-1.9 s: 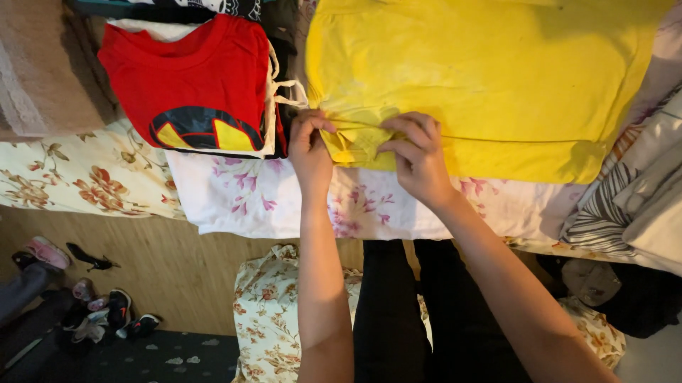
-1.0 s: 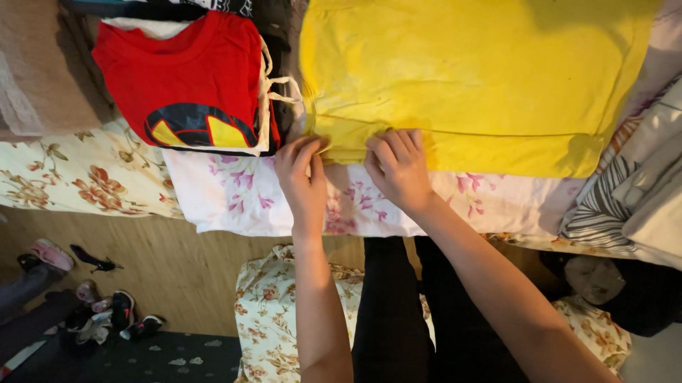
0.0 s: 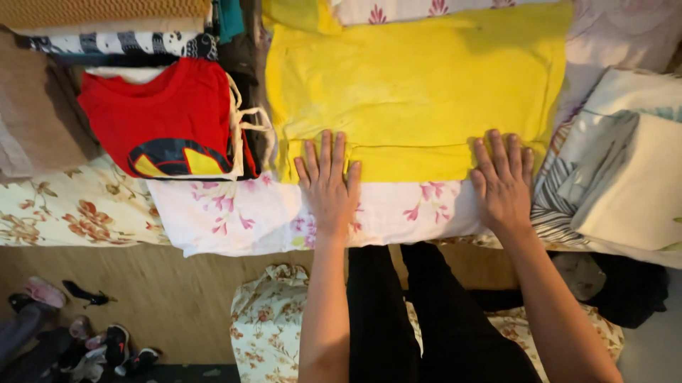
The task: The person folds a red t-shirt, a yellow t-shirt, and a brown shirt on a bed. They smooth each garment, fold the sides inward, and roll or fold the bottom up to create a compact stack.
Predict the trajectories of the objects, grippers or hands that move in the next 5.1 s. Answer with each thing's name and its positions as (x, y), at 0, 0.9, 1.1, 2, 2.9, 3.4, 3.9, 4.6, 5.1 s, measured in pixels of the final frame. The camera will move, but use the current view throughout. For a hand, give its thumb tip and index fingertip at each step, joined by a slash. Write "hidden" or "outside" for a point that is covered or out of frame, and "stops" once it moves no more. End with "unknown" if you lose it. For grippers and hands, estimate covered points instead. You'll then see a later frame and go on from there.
yellow t-shirt: (418, 98) (406, 89) (407, 95) (424, 128) (416, 128) (420, 123) (426, 131) (344, 138) (333, 136)
left hand: (360, 163)/(343, 134) (291, 21)/(254, 7) (295, 11)/(268, 4) (293, 134)/(294, 129) (348, 154)/(345, 144) (474, 165)/(457, 131) (539, 159)/(548, 140) (291, 185)/(266, 175) (315, 138)/(287, 115)
right hand: (473, 172)/(476, 139) (502, 21)/outside (515, 28)/(514, 8) (365, 133)/(363, 107) (497, 149)/(505, 144) (543, 97)/(546, 69) (554, 100)/(568, 82) (283, 114)/(285, 94) (346, 149)/(348, 114)

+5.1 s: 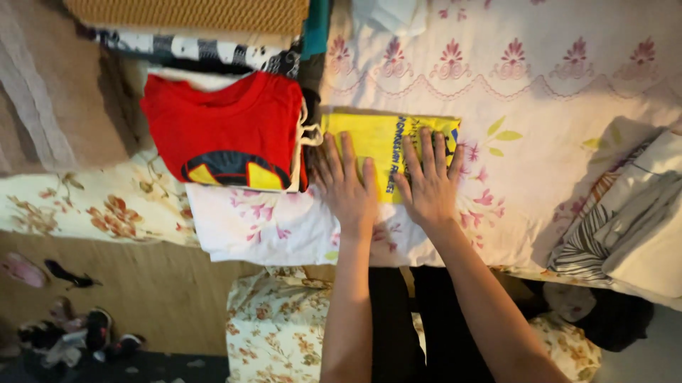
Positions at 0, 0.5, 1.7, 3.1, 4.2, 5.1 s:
yellow t-shirt: (388, 157) (408, 174) (489, 133) (178, 112) (155, 125) (187, 111)
left hand: (370, 159)/(346, 133) (465, 153)/(460, 124) (486, 71)/(478, 49) (93, 158)/(91, 150) (73, 101)/(42, 81) (96, 40)/(105, 48)
right hand: (396, 171)/(404, 137) (461, 205)/(476, 204) (552, 95)/(572, 92) (209, 143)/(221, 138) (140, 127)/(124, 111) (120, 107)/(118, 94)

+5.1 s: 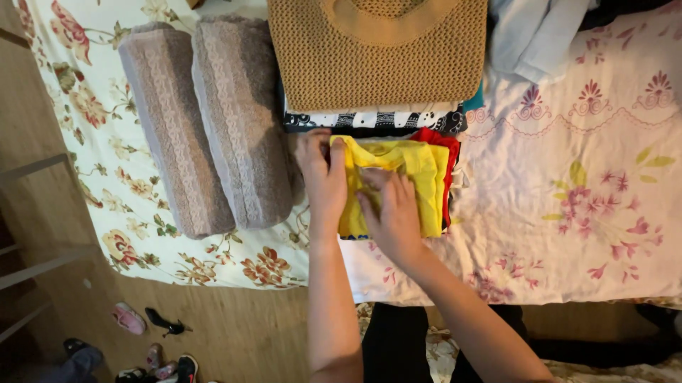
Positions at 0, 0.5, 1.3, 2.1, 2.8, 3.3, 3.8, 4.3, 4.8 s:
left hand: (340, 139)/(338, 143) (381, 185)/(365, 155) outside unknown
right hand: (357, 189)/(362, 179) (386, 186)/(401, 151) outside unknown

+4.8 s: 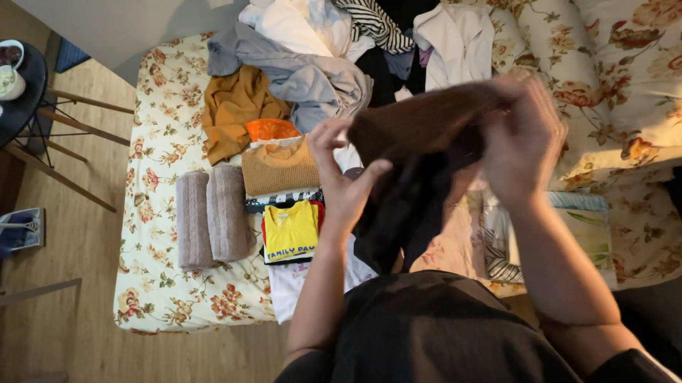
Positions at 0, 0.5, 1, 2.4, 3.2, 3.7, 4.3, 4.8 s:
brown button-up shirt: (413, 170) (415, 165) (415, 172) (399, 153) (383, 188) (389, 179) (395, 195) (388, 200)
left hand: (392, 163)/(352, 125) (382, 128)/(376, 116) (396, 111)/(403, 92) (358, 139)/(358, 142) (349, 182)/(346, 190) (397, 213)/(383, 215) (299, 181)/(297, 172) (349, 197)/(348, 195)
right hand: (486, 104)/(483, 89) (479, 109)/(474, 70) (402, 175)/(424, 148) (445, 91)/(452, 76) (421, 167)/(413, 166) (402, 222)/(398, 187) (486, 187)/(489, 182) (416, 204)/(417, 195)

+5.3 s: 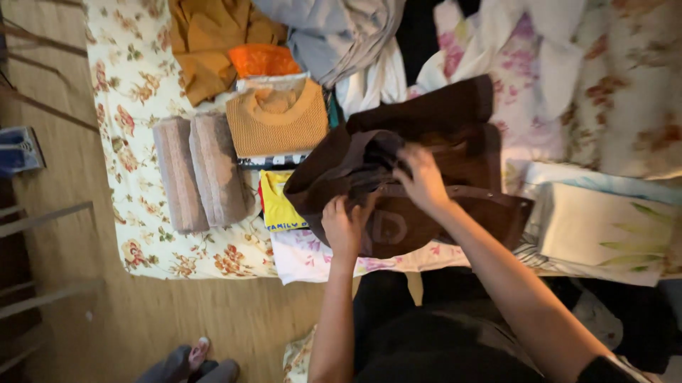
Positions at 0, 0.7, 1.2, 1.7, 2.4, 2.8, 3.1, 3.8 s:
brown button-up shirt: (403, 181) (406, 170) (415, 171) (410, 176) (412, 175) (404, 187) (428, 227) (484, 333)
left hand: (361, 209)/(348, 197) (345, 216)/(333, 209) (363, 196)/(348, 165) (288, 181)/(287, 175) (330, 187)/(312, 188) (335, 189)/(333, 199) (410, 273)/(391, 237) (510, 370)/(476, 293)
right hand: (394, 173)/(400, 154) (386, 178)/(384, 180) (387, 210)/(381, 201) (459, 185)/(449, 170) (353, 213)/(348, 192) (366, 253)/(365, 246) (417, 297)/(413, 294) outside

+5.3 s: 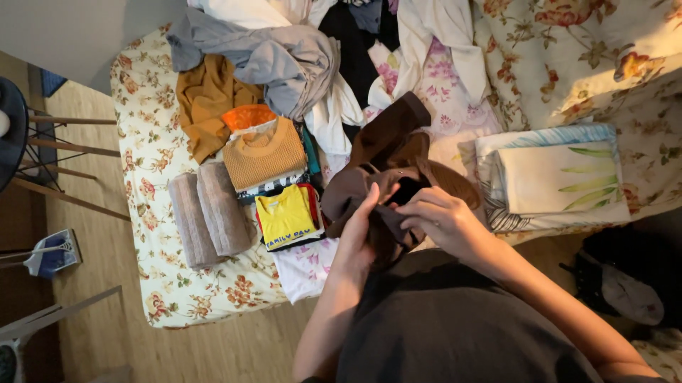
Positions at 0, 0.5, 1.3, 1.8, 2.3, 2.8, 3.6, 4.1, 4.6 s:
brown button-up shirt: (389, 186) (381, 188) (375, 188) (379, 189) (379, 188) (384, 190) (378, 191) (386, 191) (381, 194)
left hand: (374, 180)/(395, 186) (361, 179)/(380, 185) (383, 198)/(386, 198) (405, 195)/(408, 191) (417, 224)/(415, 219) (365, 172)/(363, 182) (311, 201)/(352, 177) (379, 210)/(371, 192) (382, 199)/(380, 186)
right hand: (403, 219)/(400, 214) (412, 202)/(418, 193) (399, 197)/(396, 176) (413, 186)/(397, 178) (412, 174)/(403, 174) (415, 197)/(422, 184) (415, 201)/(417, 189) (424, 178)/(426, 174) (414, 192)/(418, 188)

